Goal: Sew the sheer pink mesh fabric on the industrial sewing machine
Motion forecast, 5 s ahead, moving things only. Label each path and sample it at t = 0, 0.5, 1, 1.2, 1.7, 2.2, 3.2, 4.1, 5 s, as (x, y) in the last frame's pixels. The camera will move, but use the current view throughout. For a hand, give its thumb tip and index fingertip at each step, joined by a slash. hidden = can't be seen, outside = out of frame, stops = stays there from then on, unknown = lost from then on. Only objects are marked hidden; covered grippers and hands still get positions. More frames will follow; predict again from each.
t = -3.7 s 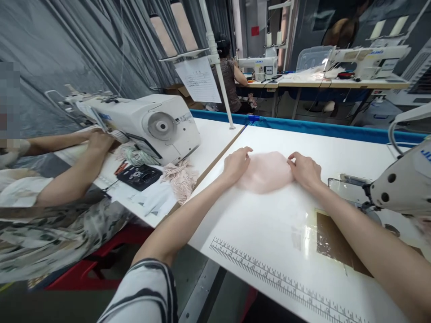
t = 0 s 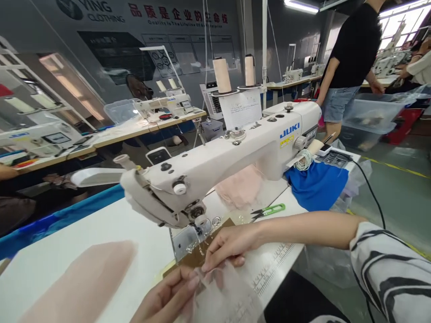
sheer pink mesh piece: (222, 296) (218, 286) (223, 299) (214, 314) outside outside outside (222, 288) (217, 273)
right hand: (195, 279)/(212, 275) (199, 277)/(203, 268) (202, 267)/(208, 264) (202, 272)/(209, 269) (209, 272)/(202, 276) (209, 275)/(196, 282) (225, 292)/(213, 305) (205, 250)/(209, 254) (215, 244)/(208, 234)

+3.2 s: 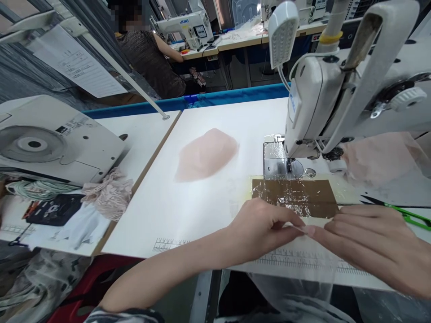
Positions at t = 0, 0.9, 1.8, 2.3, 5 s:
sheer pink mesh piece: (300, 265) (298, 222) (296, 208) (297, 204) (300, 191)
left hand: (302, 226)/(304, 228) (287, 200)/(290, 198) (294, 199)/(295, 182) (293, 195)/(294, 179) (297, 199)/(274, 209)
right hand: (323, 238)/(309, 237) (292, 183)/(291, 188) (305, 185)/(298, 172) (304, 182)/(296, 170) (319, 192)/(307, 195)

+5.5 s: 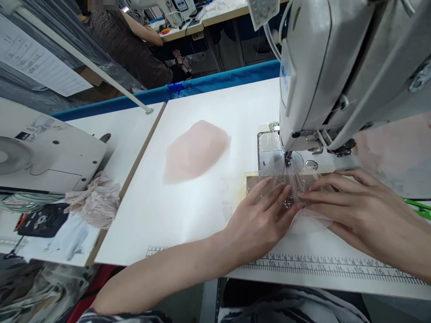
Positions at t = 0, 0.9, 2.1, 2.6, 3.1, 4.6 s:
sheer pink mesh piece: (296, 196) (293, 178) (291, 171) (296, 170) stops
left hand: (287, 218)/(298, 204) (282, 188)/(293, 172) (287, 168)/(289, 178) (270, 170)/(289, 167) (284, 178)/(287, 171) (283, 174)/(282, 176)
right hand: (325, 207)/(304, 212) (316, 178)/(299, 184) (311, 172)/(297, 174) (312, 170)/(304, 170) (310, 165)/(299, 170) (307, 171)/(302, 172)

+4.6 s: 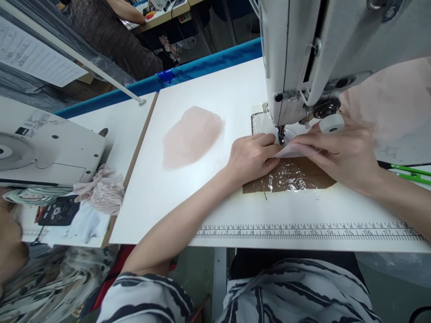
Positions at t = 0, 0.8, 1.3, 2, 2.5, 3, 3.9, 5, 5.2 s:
sheer pink mesh piece: (286, 145) (284, 157) (283, 156) (281, 147) (281, 146) (281, 145) (279, 142) (283, 162) (285, 162)
left hand: (275, 152)/(275, 155) (275, 167)/(285, 158) (276, 168)/(284, 156) (270, 158)/(280, 151) (272, 161)/(280, 153) (271, 157)/(279, 148) (271, 153)/(278, 144) (276, 158)/(280, 150) (279, 167)/(283, 151)
right hand: (296, 143)/(292, 146) (308, 162)/(292, 169) (309, 162)/(293, 167) (305, 153)/(285, 151) (299, 156)/(288, 151) (298, 154)/(289, 149) (300, 153)/(278, 143) (294, 157)/(285, 150) (293, 156)/(289, 137)

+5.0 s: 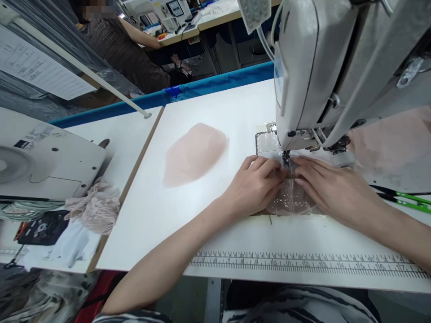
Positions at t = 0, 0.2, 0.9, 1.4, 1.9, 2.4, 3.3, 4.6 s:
sheer pink mesh piece: (290, 185) (291, 184) (291, 184) (291, 183) (291, 186) (290, 184) (290, 181) (287, 173)
left hand: (283, 182)/(287, 172) (286, 190)/(289, 173) (290, 192)/(289, 173) (289, 190)/(289, 171) (288, 195)/(290, 183) (283, 198)/(289, 186) (279, 192)/(287, 179) (285, 199)/(285, 184)
right hand: (301, 180)/(291, 172) (299, 179)/(295, 159) (300, 178)/(294, 157) (300, 177)/(293, 159) (306, 197)/(295, 184) (308, 199)/(296, 197) (306, 192)/(294, 192) (302, 194)/(293, 189)

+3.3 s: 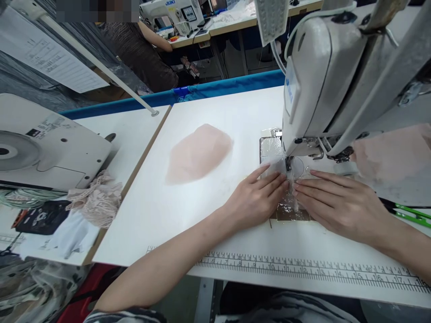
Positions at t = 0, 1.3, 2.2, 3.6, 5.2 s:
sheer pink mesh piece: (292, 186) (289, 178) (286, 165) (285, 161) (290, 197)
left hand: (280, 196)/(289, 184) (286, 203)/(287, 189) (289, 195)/(286, 174) (288, 184)/(279, 158) (290, 208)/(286, 172)
right hand: (307, 198)/(295, 197) (303, 200)/(295, 195) (299, 187)/(294, 176) (302, 184)/(293, 173) (299, 201)/(296, 200)

